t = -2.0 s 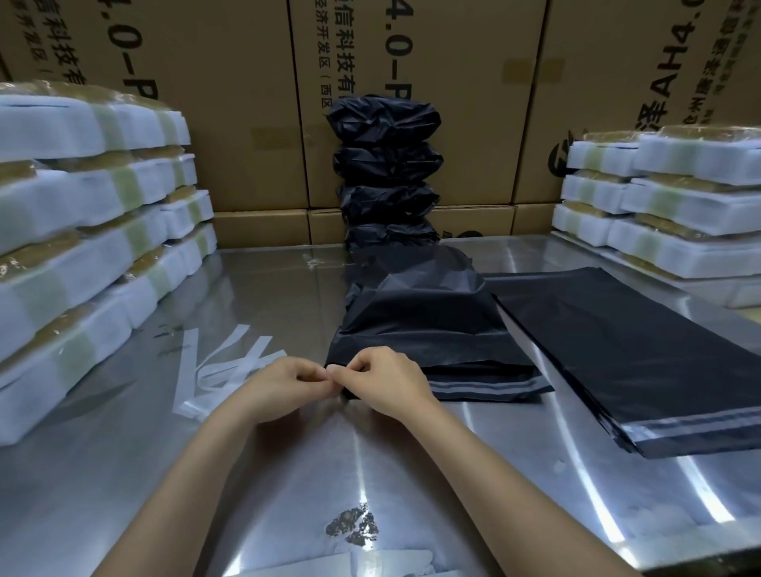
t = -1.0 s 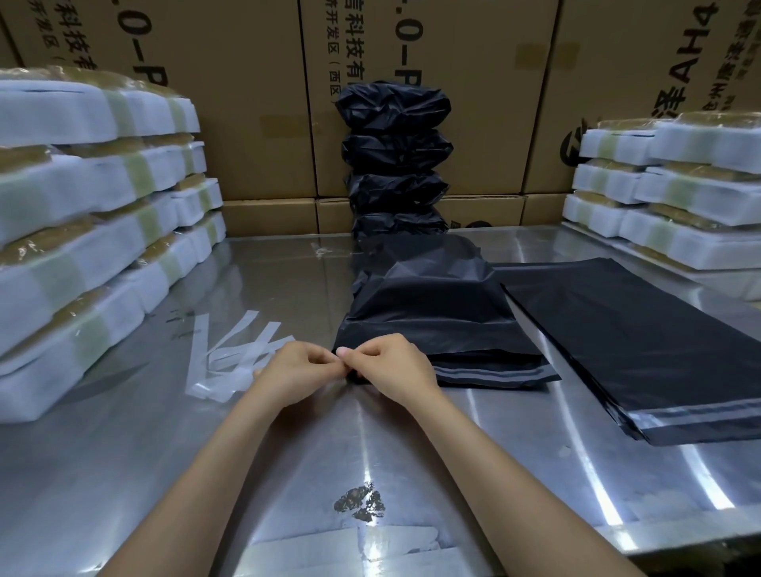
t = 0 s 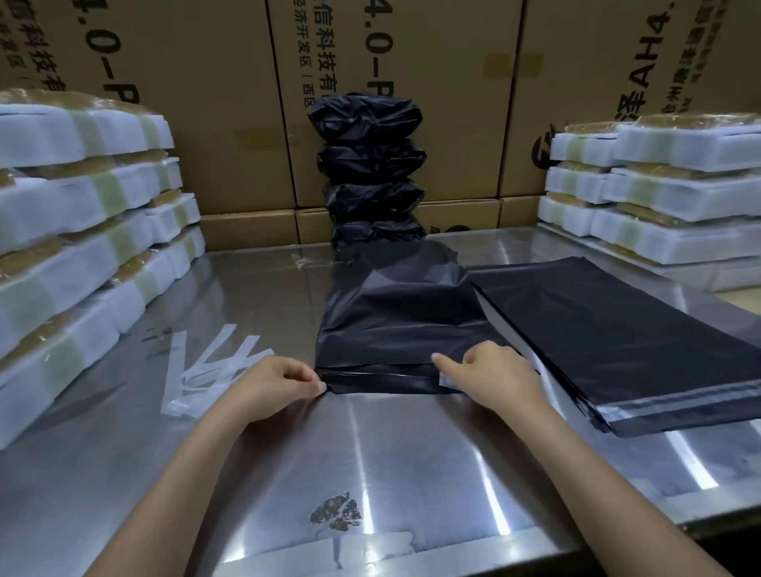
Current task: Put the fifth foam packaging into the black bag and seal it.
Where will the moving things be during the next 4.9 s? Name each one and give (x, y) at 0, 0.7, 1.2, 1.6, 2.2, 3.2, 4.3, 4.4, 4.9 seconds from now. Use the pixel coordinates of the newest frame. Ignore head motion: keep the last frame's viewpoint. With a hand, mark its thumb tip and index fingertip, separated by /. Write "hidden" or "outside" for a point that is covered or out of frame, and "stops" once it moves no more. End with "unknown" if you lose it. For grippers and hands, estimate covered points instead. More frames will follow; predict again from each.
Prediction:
black plastic mailer bag: (402, 316) (405, 315) (408, 314) (412, 317) (454, 285) (408, 326) (417, 301) (417, 304) (411, 301)
white adhesive liner strip: (452, 381) (477, 380) (515, 371) (584, 363) (404, 348) (231, 335) stops
left hand: (327, 382)/(319, 392) (327, 379)/(319, 392) (327, 379)/(318, 391) (326, 383)/(319, 394) (416, 337)/(421, 281) (307, 344)/(330, 328) (336, 281)/(345, 306) (327, 286)/(345, 310) (300, 257)/(318, 273)
right hand: (437, 351)/(478, 377) (457, 342)/(495, 366) (517, 319)/(518, 336) (585, 321)/(607, 342) (390, 266)/(343, 299) (515, 340)/(480, 316) (500, 283)/(501, 316) (498, 285)/(490, 309) (504, 261)/(505, 265)

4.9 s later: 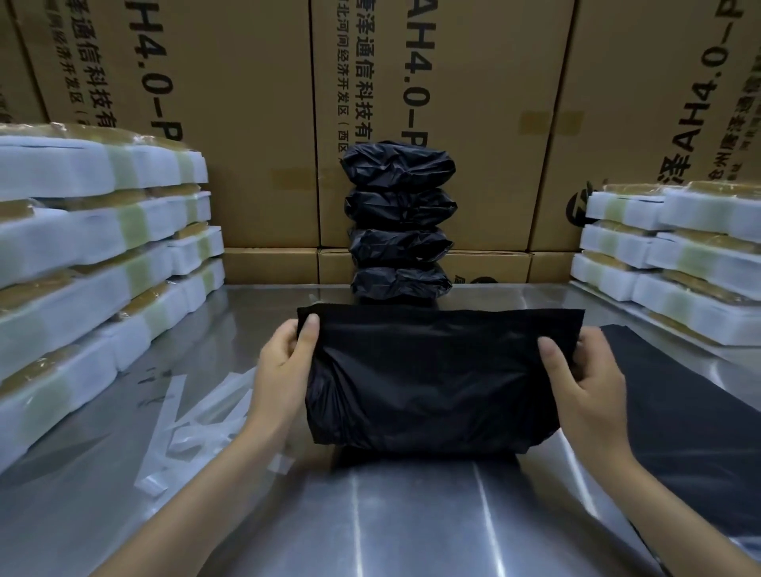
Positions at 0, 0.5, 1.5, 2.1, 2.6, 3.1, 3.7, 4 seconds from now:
left hand: (312, 315)/(329, 331) (323, 304)/(326, 321) (357, 383)/(358, 386) (382, 295)/(359, 281) (400, 315)/(379, 295) (402, 317)/(389, 300) (407, 310)/(400, 317) (414, 306)/(400, 317)
right hand: (547, 341)/(547, 345) (528, 313)/(532, 346) (489, 368)/(511, 383) (466, 306)/(496, 307) (452, 328)/(456, 311) (456, 332)/(456, 314) (456, 335)/(458, 316) (458, 319)/(458, 295)

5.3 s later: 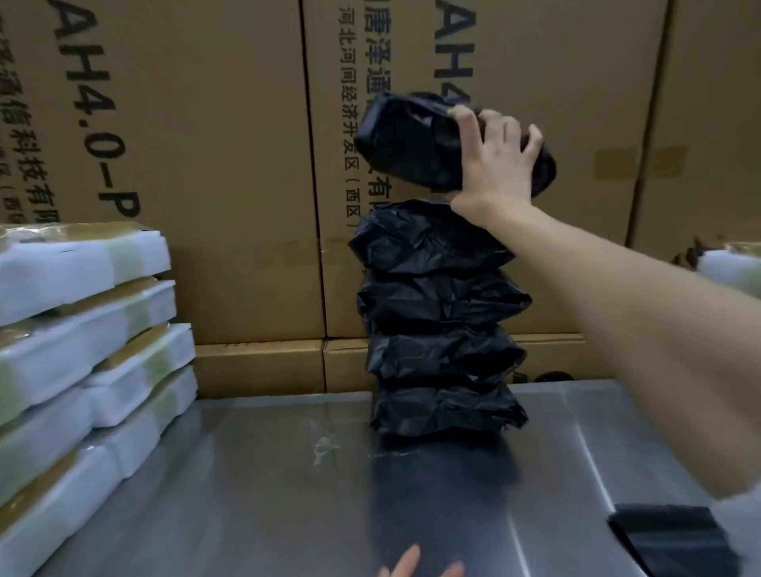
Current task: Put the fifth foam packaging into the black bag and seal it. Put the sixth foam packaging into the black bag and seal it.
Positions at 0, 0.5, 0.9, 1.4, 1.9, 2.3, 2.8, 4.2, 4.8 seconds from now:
black plastic mailer bag: (678, 541) (678, 541) (678, 541) (678, 541) outside outside outside outside outside

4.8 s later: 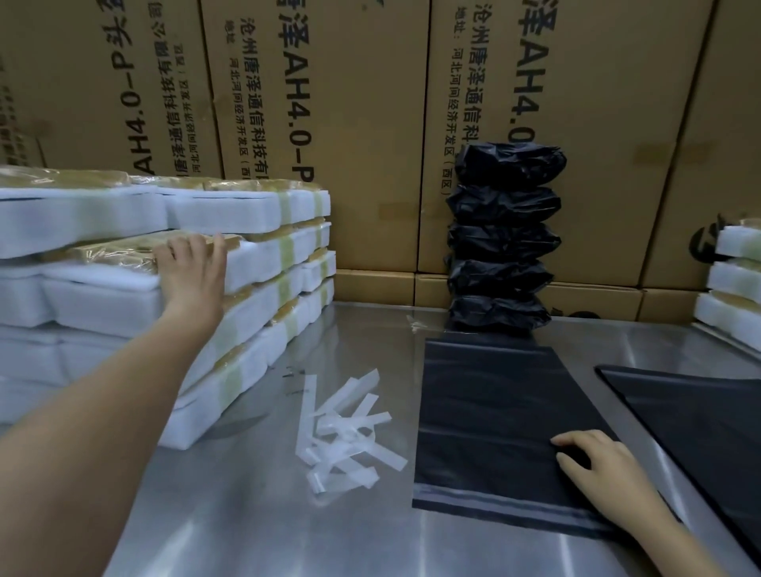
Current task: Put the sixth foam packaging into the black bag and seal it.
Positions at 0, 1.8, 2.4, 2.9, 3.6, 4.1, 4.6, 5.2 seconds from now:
black plastic mailer bag: (505, 426) (499, 402) (490, 415) (470, 417) (443, 419) (422, 407) (432, 398) (414, 381)
white foam package with gold insert: (143, 281) (586, 392) (575, 404) (566, 412) (553, 424) (542, 436) (558, 423) (555, 427)
left hand: (214, 294)/(211, 234) (519, 455)/(507, 428) (489, 428)/(495, 429) unknown
right hand: (556, 454)/(547, 440) (672, 421)/(639, 402) (666, 426)/(633, 404) unknown

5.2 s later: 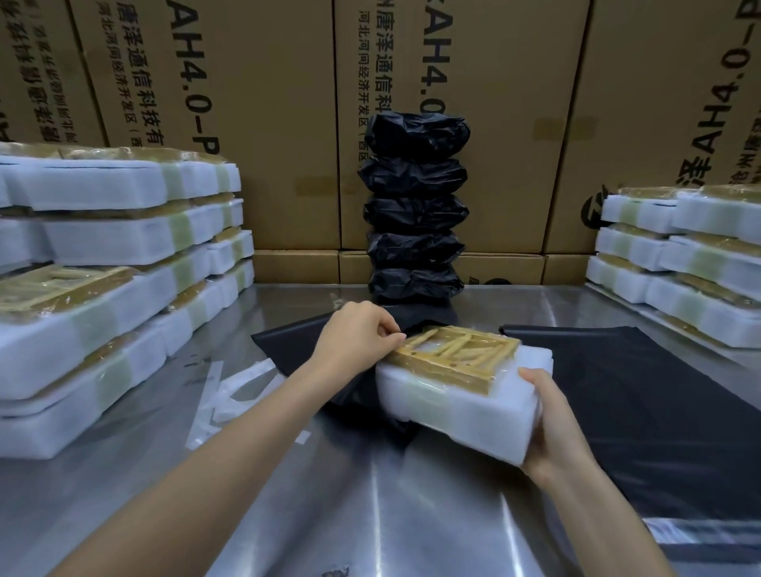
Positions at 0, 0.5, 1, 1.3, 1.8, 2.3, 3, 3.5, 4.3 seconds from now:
black plastic mailer bag: (315, 357) (319, 348) (330, 349) (341, 333) (352, 340) (355, 342) (361, 342) (381, 346) (418, 342)
white foam package with gold insert: (461, 387) (460, 373) (470, 381) (483, 372) (473, 375) (464, 384) (477, 381) (480, 391) (533, 379)
left hand: (403, 330)/(402, 332) (414, 313)/(415, 326) (428, 315)/(433, 313) (443, 319)/(444, 271) (428, 392)/(375, 355) (403, 376)/(402, 381) (432, 364)/(422, 386) (460, 331)/(460, 338) (513, 345)/(522, 337)
right hand: (513, 367)/(493, 364) (498, 370)/(493, 365) (508, 374)/(486, 359) (518, 371)/(494, 358) (509, 373)/(488, 362) (491, 375)/(474, 366) (479, 375)/(479, 373) (471, 381)/(467, 371) (480, 398)/(482, 382)

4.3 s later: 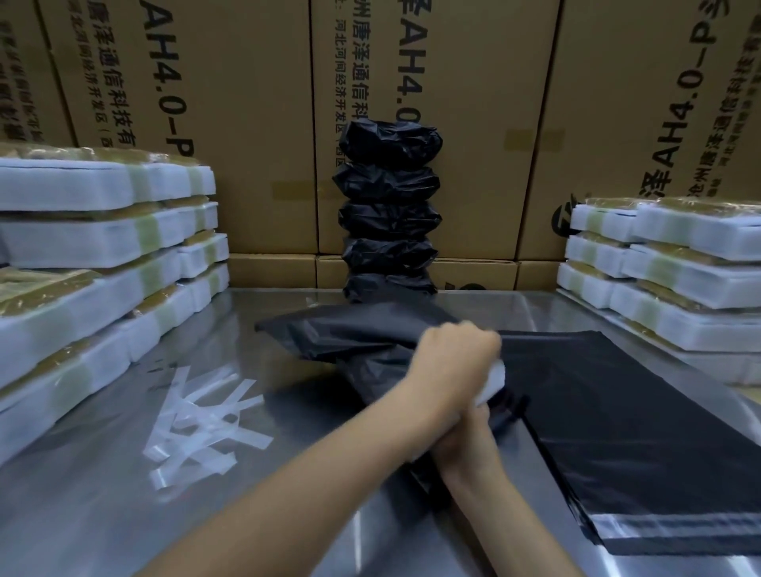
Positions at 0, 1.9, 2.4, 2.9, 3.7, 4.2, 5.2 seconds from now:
black plastic mailer bag: (380, 345) (473, 394) (423, 387) (387, 382) (384, 389) (376, 394) (376, 397)
left hand: (469, 348)/(478, 340) (356, 433)/(397, 358) unknown

